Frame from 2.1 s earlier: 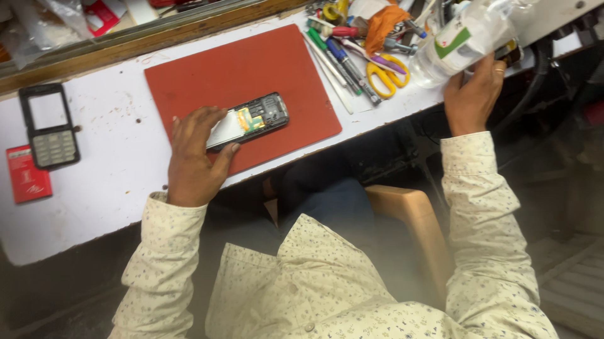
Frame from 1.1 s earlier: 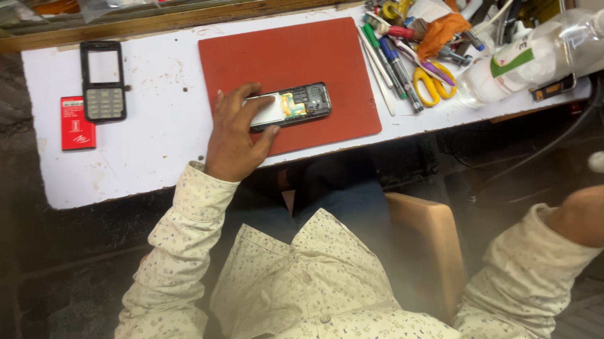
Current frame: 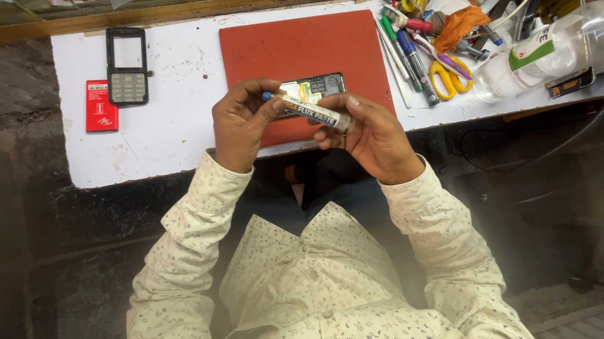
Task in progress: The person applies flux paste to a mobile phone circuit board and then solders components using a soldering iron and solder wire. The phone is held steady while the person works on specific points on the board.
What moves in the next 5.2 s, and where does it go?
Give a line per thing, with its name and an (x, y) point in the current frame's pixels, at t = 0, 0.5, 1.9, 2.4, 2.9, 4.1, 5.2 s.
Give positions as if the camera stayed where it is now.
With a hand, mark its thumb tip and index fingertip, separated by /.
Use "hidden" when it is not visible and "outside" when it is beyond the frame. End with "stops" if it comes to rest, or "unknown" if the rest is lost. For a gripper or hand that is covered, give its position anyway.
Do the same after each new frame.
flux paste syringe: (311, 111) (329, 112) (386, 95) (381, 95) (360, 99) (351, 107) (325, 124)
small blue syringe cap: (267, 96) (289, 109) hidden hidden hidden hidden (261, 89)
left hand: (282, 103)/(279, 85) (293, 114)/(294, 104) (293, 123)/(267, 84) (292, 124)/(271, 85) (297, 124)/(275, 87) (300, 127)/(279, 88) (257, 88)/(265, 61)
right hand: (355, 99)/(323, 105) (366, 100)/(358, 106) (415, 81)/(408, 87) (414, 83)/(409, 87) (394, 96)/(399, 95) (377, 106)/(384, 106) (351, 138)/(351, 118)

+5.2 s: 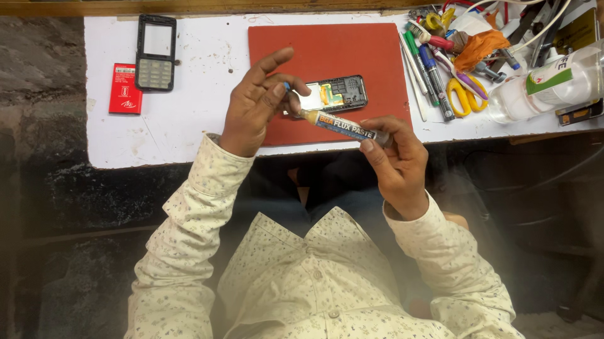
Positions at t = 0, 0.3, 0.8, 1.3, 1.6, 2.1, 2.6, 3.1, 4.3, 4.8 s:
flux paste syringe: (345, 127) (346, 129) (344, 129) (340, 135) (355, 127) (484, 48) (487, 56) stops
small blue syringe cap: (286, 87) (286, 94) (299, 111) (305, 116) (318, 106) (482, 25) (488, 31) stops
left hand: (280, 86)/(290, 60) (275, 84)/(288, 91) (293, 99)/(304, 109) (304, 126)/(310, 105) (307, 127)/(304, 77) (304, 120)/(297, 77) (308, 124)/(308, 81) (312, 126)/(312, 82) stops
right hand: (366, 144)/(369, 125) (363, 147)/(368, 127) (362, 147)/(365, 128) (370, 141)/(348, 140) (375, 141)/(361, 130) (475, 65)/(496, 46) (413, 96)/(422, 74) (348, 114)/(337, 96) (349, 121)/(334, 105) (353, 119)/(337, 93)

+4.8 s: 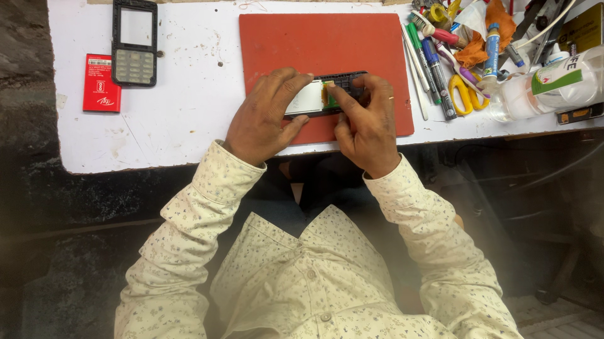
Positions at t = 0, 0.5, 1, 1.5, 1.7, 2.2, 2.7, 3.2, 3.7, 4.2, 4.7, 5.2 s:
yellow solder wire spool: (438, 12) (438, 12) (438, 12) (438, 12) (438, 12) (438, 12) (438, 12) (438, 12) (443, 2) outside (467, 8) (341, 129)
left hand: (308, 121)/(309, 76) (307, 122)/(309, 75) (307, 122)/(307, 75) (306, 122)/(307, 75) (306, 122)/(306, 75) (307, 121)/(306, 75) (305, 121)/(303, 74) (305, 120)/(301, 76) (304, 119)/(300, 74) (303, 117)/(300, 73) (299, 110)/(296, 73) (339, 143)/(339, 112)
right hand: (349, 116)/(333, 87) (348, 119)/(331, 96) (352, 122)/(334, 98) (347, 120)/(331, 90) (349, 123)/(331, 99) (361, 127)/(345, 103) (348, 115)/(357, 111) (425, 68)/(419, 66) (427, 9)/(438, 8) outside (484, 2)/(483, 1) (342, 140)/(348, 138)

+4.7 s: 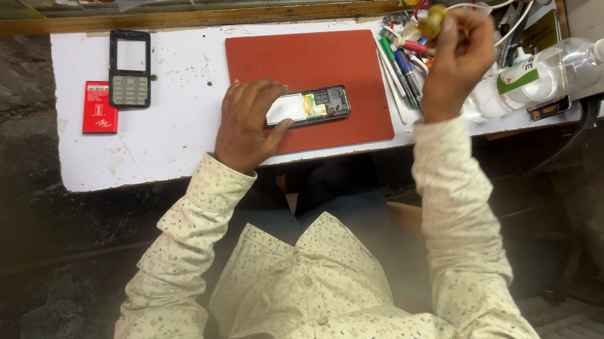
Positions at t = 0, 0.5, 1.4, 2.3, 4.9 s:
yellow solder wire spool: (433, 23) (324, 138) (311, 147) (243, 93) (240, 111)
left hand: (287, 124)/(282, 90) (324, 152)/(323, 123) (316, 149)/(319, 128) (247, 92)/(247, 79) (240, 110)/(238, 98)
right hand: (449, 16)/(448, 15) (327, 149)/(332, 147) (336, 141)/(336, 137) outside unknown

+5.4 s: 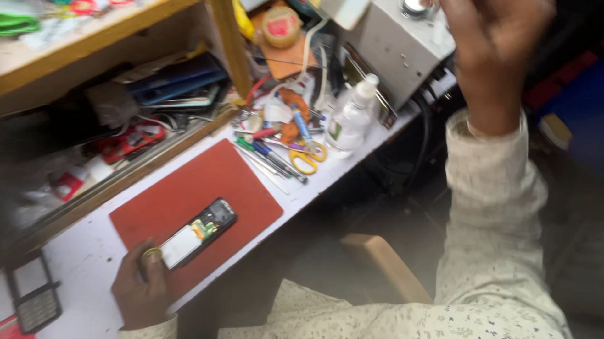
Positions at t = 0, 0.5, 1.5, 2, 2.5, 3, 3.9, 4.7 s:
yellow solder wire spool: (152, 256) (140, 256) (139, 255) (142, 253) (151, 255) (160, 254) (157, 246) (156, 252)
black soldering iron: hidden (491, 51) (509, 51) (501, 48) (540, 56) (341, 193) (273, 180) (264, 191)
left hand: (153, 253)/(149, 241) (140, 257)/(137, 247) (139, 256)/(137, 249) (141, 253)/(139, 245) (150, 253)/(148, 242) (160, 253)/(155, 240) (159, 247)/(153, 231) (158, 251)/(151, 237)
right hand: outside (501, 59)/(481, 74) (533, 33)/(529, 34) (519, 31)/(518, 32) (571, 77)/(557, 80) (378, 222)/(365, 207) (271, 180)/(265, 170) (266, 201)/(258, 180)

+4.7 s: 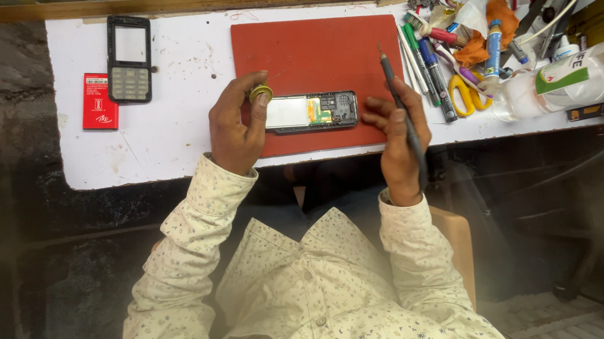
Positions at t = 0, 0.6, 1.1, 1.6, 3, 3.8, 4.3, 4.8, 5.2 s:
yellow solder wire spool: (261, 94) (278, 106) (284, 110) (276, 100) stops
black soldering iron: (398, 99) (377, 100) (377, 100) (398, 102) (424, 164) (399, 177) (399, 182) (431, 166) (424, 155)
left hand: (264, 94)/(263, 75) (284, 109)/(282, 86) (291, 115)/(289, 91) (282, 103)/(277, 82) stops
right hand: (398, 110)/(394, 84) (406, 99)/(389, 96) (406, 96)/(390, 95) (387, 95)/(388, 84) (428, 169)/(429, 157) (391, 195)/(390, 192) (404, 189)/(406, 180) (452, 169)/(438, 166) (427, 156)/(426, 146)

